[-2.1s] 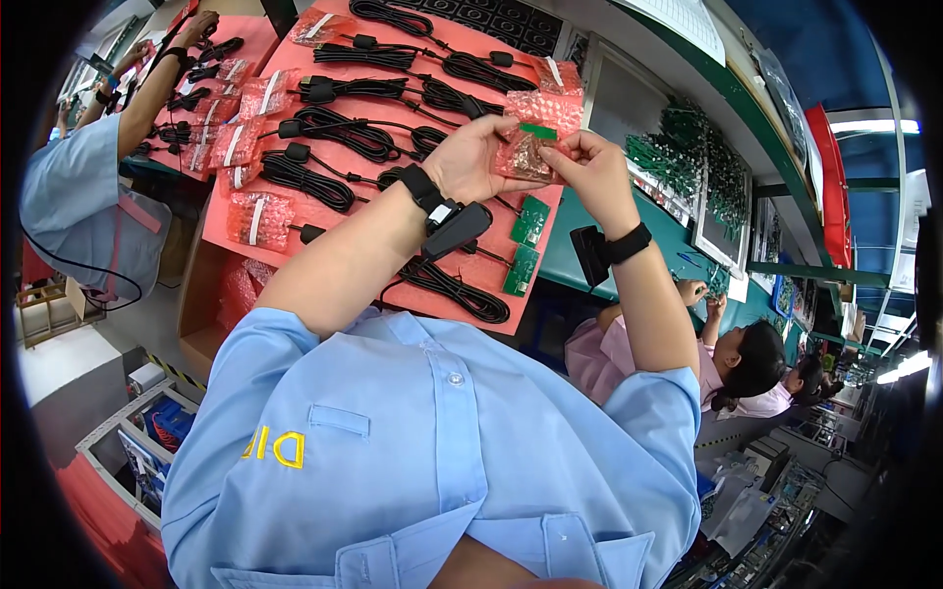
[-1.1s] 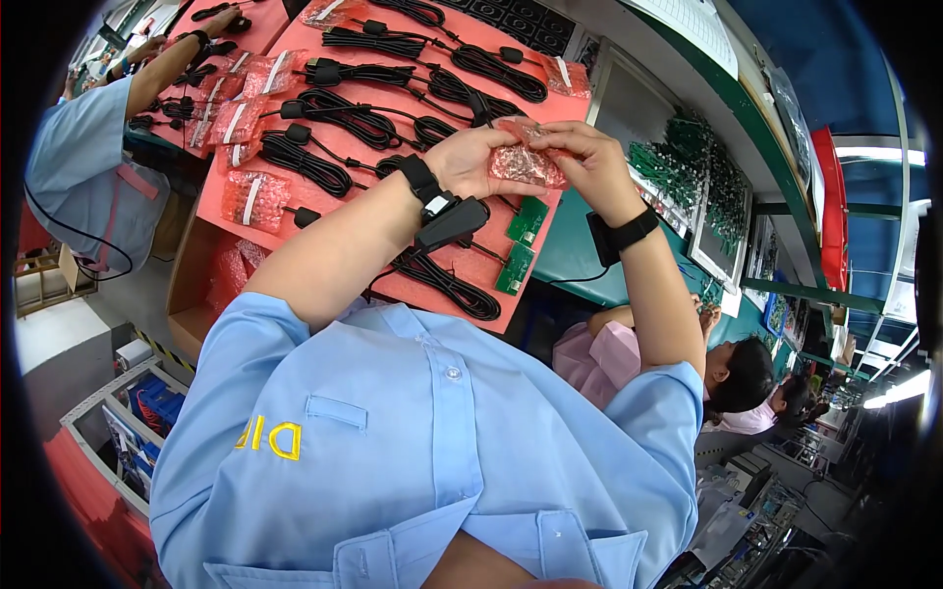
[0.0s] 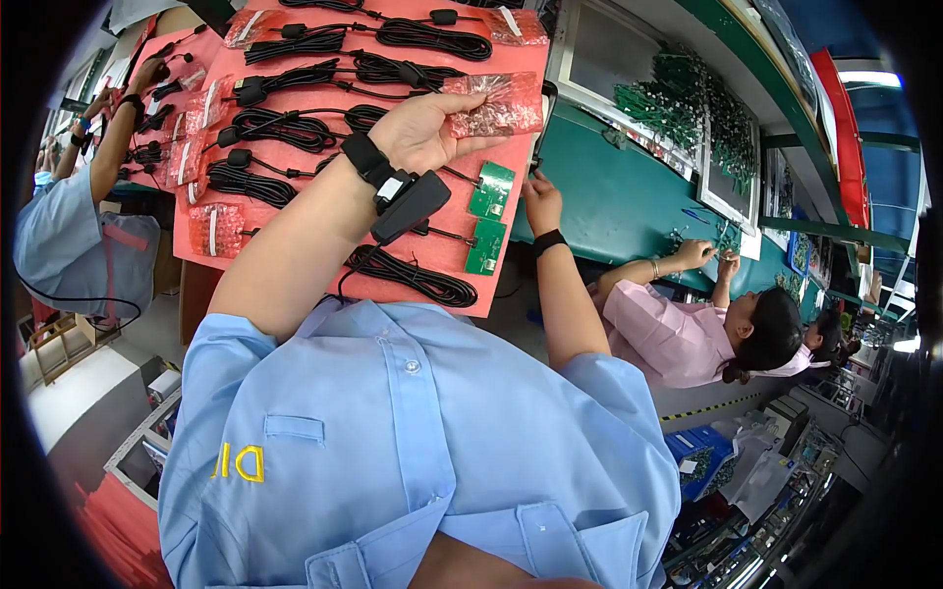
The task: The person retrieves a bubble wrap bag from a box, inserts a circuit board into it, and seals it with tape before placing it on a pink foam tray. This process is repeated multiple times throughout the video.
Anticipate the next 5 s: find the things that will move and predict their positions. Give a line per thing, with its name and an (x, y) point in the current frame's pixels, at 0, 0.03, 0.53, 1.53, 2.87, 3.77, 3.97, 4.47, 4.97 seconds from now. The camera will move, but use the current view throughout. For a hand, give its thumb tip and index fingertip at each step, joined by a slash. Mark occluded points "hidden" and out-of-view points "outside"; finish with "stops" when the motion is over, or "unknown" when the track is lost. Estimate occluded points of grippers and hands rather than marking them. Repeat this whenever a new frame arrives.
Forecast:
pink bubble wrap bag: (494, 105) (491, 103) (489, 100) (529, 68) (504, 64) stops
pink bubble wrap bag: hidden hidden hidden hidden (210, 282) (457, 167) (466, 168) (477, 127) (474, 156)
green circuit board with black cable: hidden hidden hidden (418, 153) (394, 116) (349, 143) (388, 153) (444, 146) (421, 174)
white tape strip: hidden hidden (498, 103) (520, 76) hidden hidden (504, 65) stops
left hand: (477, 88)/(499, 96) (478, 88)/(500, 96) (481, 106)/(490, 106) (309, 130)/(331, 95) (194, 286)/(207, 271) (437, 125)/(466, 126) (449, 115)/(479, 123) (473, 129)/(503, 138) (458, 132)/(499, 143)
right hand: (527, 174)/(524, 174) (526, 179)/(525, 178) (501, 110)/(522, 75) (539, 79)/(547, 51) (510, 116)/(513, 92) (471, 157)/(459, 139) (477, 177)/(467, 149) (486, 188)/(476, 151) (477, 146)/(478, 123)

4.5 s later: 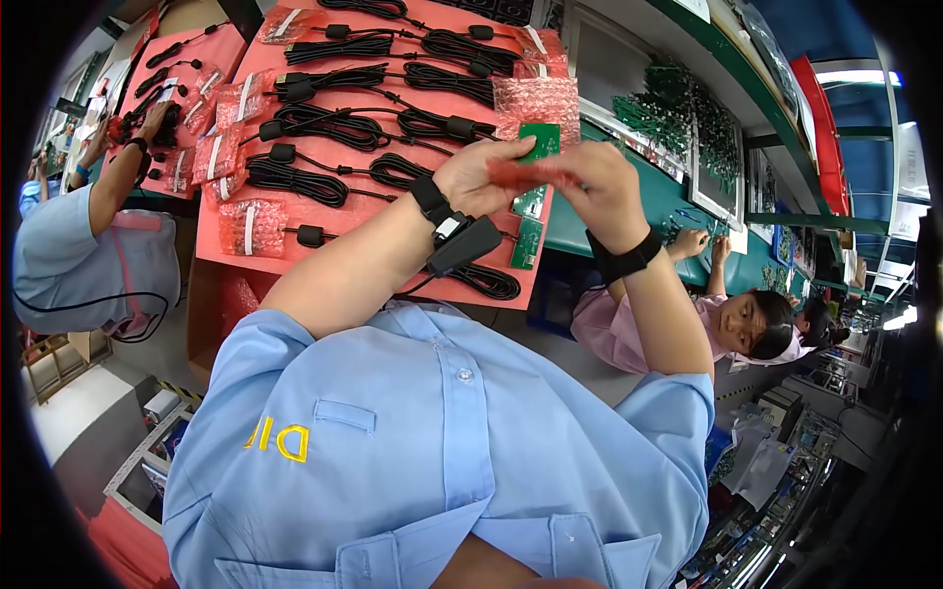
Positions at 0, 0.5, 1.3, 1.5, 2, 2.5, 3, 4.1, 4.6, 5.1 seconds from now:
pink bubble wrap bag: (535, 135) (532, 161) (538, 140) (537, 131) (539, 129) (536, 129) (533, 133) hidden hidden (540, 103)
pink bubble wrap bag: hidden hidden hidden hidden hidden hidden hidden (287, 283) (209, 270) (397, 174)
green circuit board with black cable: (538, 149) (529, 170) (570, 135) (574, 128) (563, 128) hidden hidden hidden hidden hidden
white tape strip: hidden hidden hidden hidden (600, 154) (539, 133) (544, 140) hidden hidden (540, 105)
left hand: (528, 137)/(551, 147) (519, 139)/(551, 151) (522, 121)/(545, 129) (525, 121)/(542, 129) (534, 125)/(544, 131) (527, 135)/(538, 132) (536, 138)/(546, 138) (314, 297)/(314, 292) (208, 270)/(198, 265) (378, 197)/(385, 146)
right hand: (545, 189)/(541, 156) (539, 152)/(534, 132) (550, 158)/(549, 165) (557, 149)/(548, 152) (596, 165)/(586, 162) (555, 153)/(581, 113) (549, 158)/(538, 115) (593, 159)/(579, 130) (561, 168)/(559, 148) (392, 219)/(404, 168)

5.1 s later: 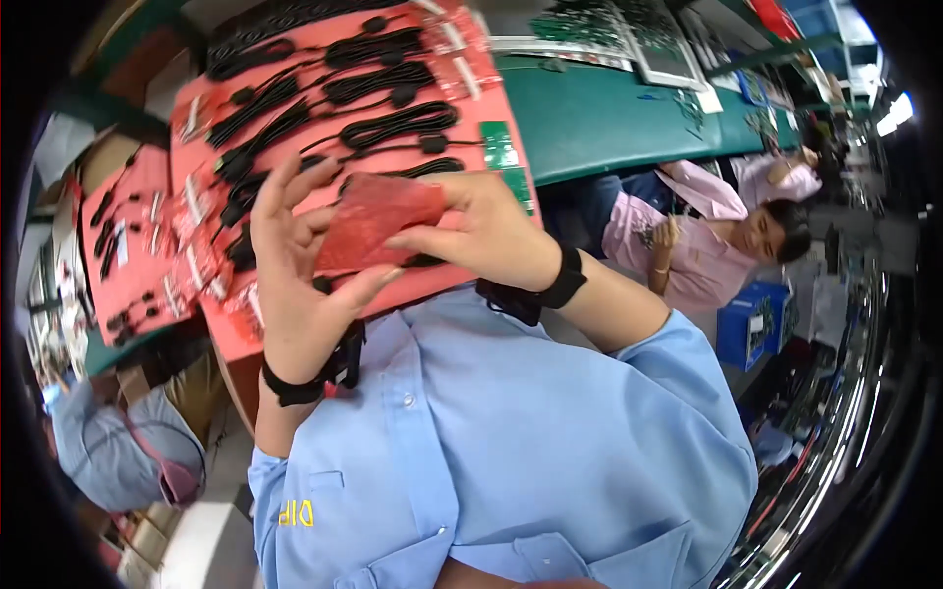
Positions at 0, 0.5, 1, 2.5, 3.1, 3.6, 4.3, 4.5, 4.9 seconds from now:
pink bubble wrap bag: (377, 221) (380, 136) (482, 160) (507, 148) (517, 163) (513, 162) (500, 131) (493, 128) (504, 132)
green circuit board with black cable: (498, 144) (482, 119) (452, 75) (508, 152) (516, 169) (512, 165) (497, 134) (491, 131) hidden
white tape strip: hidden hidden hidden hidden hidden hidden (506, 129) (546, 107) (513, 138)
left hand: (372, 252)/(351, 204) (379, 148)/(376, 120) (463, 150)/(481, 145) (497, 150)/(524, 148) (490, 143)/(524, 137) (502, 148)/(518, 148) (485, 136)/(503, 134) (481, 135)/(489, 126) (499, 147)/(499, 130)
right hand: (396, 264)/(380, 209) (476, 123)/(487, 92) (446, 52)/(434, 38) (515, 148)/(510, 115) (546, 150)/(531, 149) (535, 102)/(531, 98) (508, 135)/(513, 138) (548, 108)/(537, 107) (521, 135)/(530, 91)

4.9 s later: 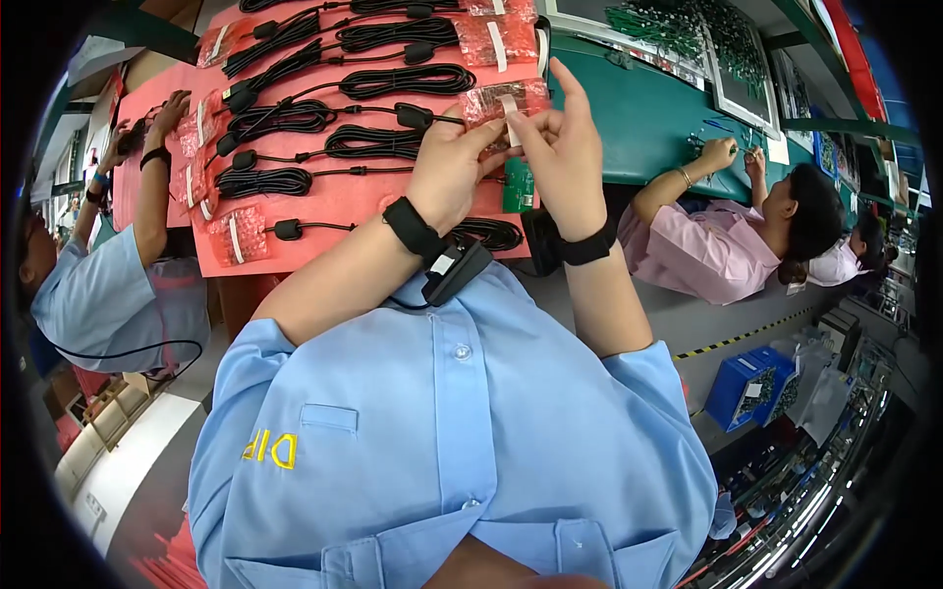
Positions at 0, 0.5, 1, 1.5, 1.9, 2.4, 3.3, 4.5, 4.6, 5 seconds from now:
pink bubble wrap bag: (505, 109) (506, 126) (532, 117) hidden hidden hidden hidden (515, 104) stops
pink bubble wrap bag: hidden hidden hidden (285, 316) (307, 298) (242, 296) (516, 185) (523, 180) stops
green circuit board with black cable: (519, 186) (519, 186) (519, 186) (531, 199) (540, 209) (551, 222) (518, 179) (521, 196) (521, 194) (531, 173)
white tape strip: (511, 118) (510, 124) (532, 120) hidden hidden hidden hidden (515, 104) stops
left hand: (497, 124)/(505, 106) (494, 126)/(509, 125) (443, 164)/(460, 132) (267, 309)/(269, 307) (322, 307)/(319, 304) (235, 305)/(232, 295) (503, 190)/(538, 176) (500, 168)/(533, 161) (497, 165)/(530, 156) (518, 159)/(535, 152)
right hand: (517, 116)/(549, 72) (527, 141)/(511, 85) (550, 134)/(555, 93) (566, 186)/(571, 152) (574, 185)/(584, 161) (586, 210)/(591, 187) (534, 145)/(527, 135) (531, 177)/(528, 150) (533, 187)/(525, 164) (566, 185)/(554, 178)

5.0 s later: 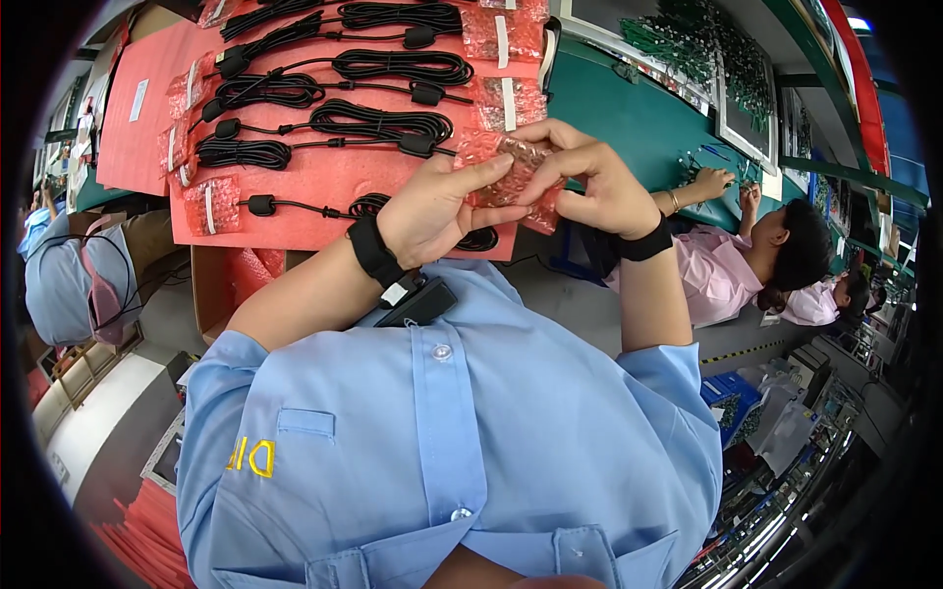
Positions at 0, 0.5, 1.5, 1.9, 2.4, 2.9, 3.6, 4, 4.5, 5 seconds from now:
pink bubble wrap bag: hidden outside outside outside outside outside outside outside (108, 92) (105, 80)
pink bubble wrap bag: (502, 37) (502, 37) (502, 37) (502, 37) (502, 37) (502, 37) (502, 37) (407, 16) (112, 131) (111, 116)
pink bubble wrap bag: (510, 103) (510, 103) (510, 103) (510, 103) (510, 103) (510, 103) (510, 103) (481, 132) (153, 163) (141, 141)
pink bubble wrap bag: (508, 177) (504, 179) (492, 135) (494, 134) (491, 163) (530, 222) (530, 222) (484, 284) (179, 242) (174, 204)
white tape strip: hidden outside outside outside outside outside outside outside (108, 91) (105, 79)
white tape strip: (502, 41) (502, 41) (502, 41) (502, 41) (502, 41) (502, 41) (502, 41) (408, 22) (113, 135) (111, 120)
white tape strip: (508, 105) (508, 105) (508, 105) (508, 105) (508, 105) (508, 105) (508, 105) (482, 135) (153, 163) (142, 142)
white tape strip: hidden hidden (503, 153) (509, 152) (508, 172) (534, 226) (534, 226) (493, 288) (182, 243) (175, 207)
pink foam tray: (342, 100) (342, 100) (342, 100) (342, 100) (342, 100) (342, 100) (341, 114) (241, 160) (129, 198) (130, 173)
left hand: (503, 156)/(523, 151) (494, 165)/(508, 154) (491, 147)/(505, 139) (488, 146)/(506, 144) (495, 170)/(510, 165) (202, 188)/(204, 158) (177, 195)/(180, 179) (123, 267)/(118, 244) (86, 272)/(81, 260) (84, 242)/(80, 235)
right hand: (550, 189)/(538, 181) (533, 82)/(531, 88) (509, 152)/(555, 111) (514, 173)/(525, 125) (513, 199)/(515, 132) (565, 195)/(579, 155) (532, 116)/(534, 78) (445, 142)/(464, 59) (143, 176)/(145, 133) (136, 158)/(143, 113)

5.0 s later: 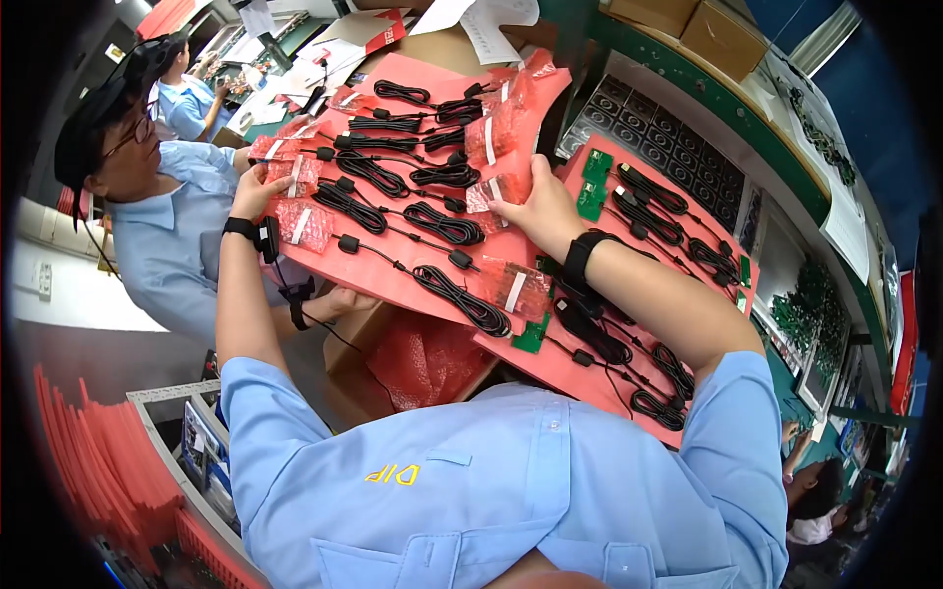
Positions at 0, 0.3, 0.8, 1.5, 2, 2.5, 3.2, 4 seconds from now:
pink bubble wrap bag: (516, 289) (470, 280) (463, 167) hidden hidden hidden hidden hidden
pink bubble wrap bag: hidden hidden hidden (421, 368) (402, 357) (422, 349) (453, 393) (548, 373)
green circuit board with black cable: (530, 333) (530, 333) (530, 333) (530, 333) (530, 333) (530, 333) (530, 333) (558, 356)
white tape strip: (514, 292) (470, 282) (464, 170) hidden hidden hidden hidden hidden
pink foam tray: (413, 184) (407, 162) (405, 156) (444, 216) stops
left hand: (290, 179)/(285, 166) (308, 147)/(301, 137) (302, 153)/(291, 136) (434, 375)/(425, 368) (403, 371)/(399, 367) (396, 353)/(395, 348) (440, 404)/(444, 388) (537, 388)/(553, 356)
right hand: (497, 209)/(526, 176) (478, 198)/(511, 170) (471, 155)/(481, 155) (627, 282)/(619, 266) (609, 355)/(602, 337) (591, 407)/(582, 387) (490, 389)/(492, 363) (581, 371)/(580, 366)

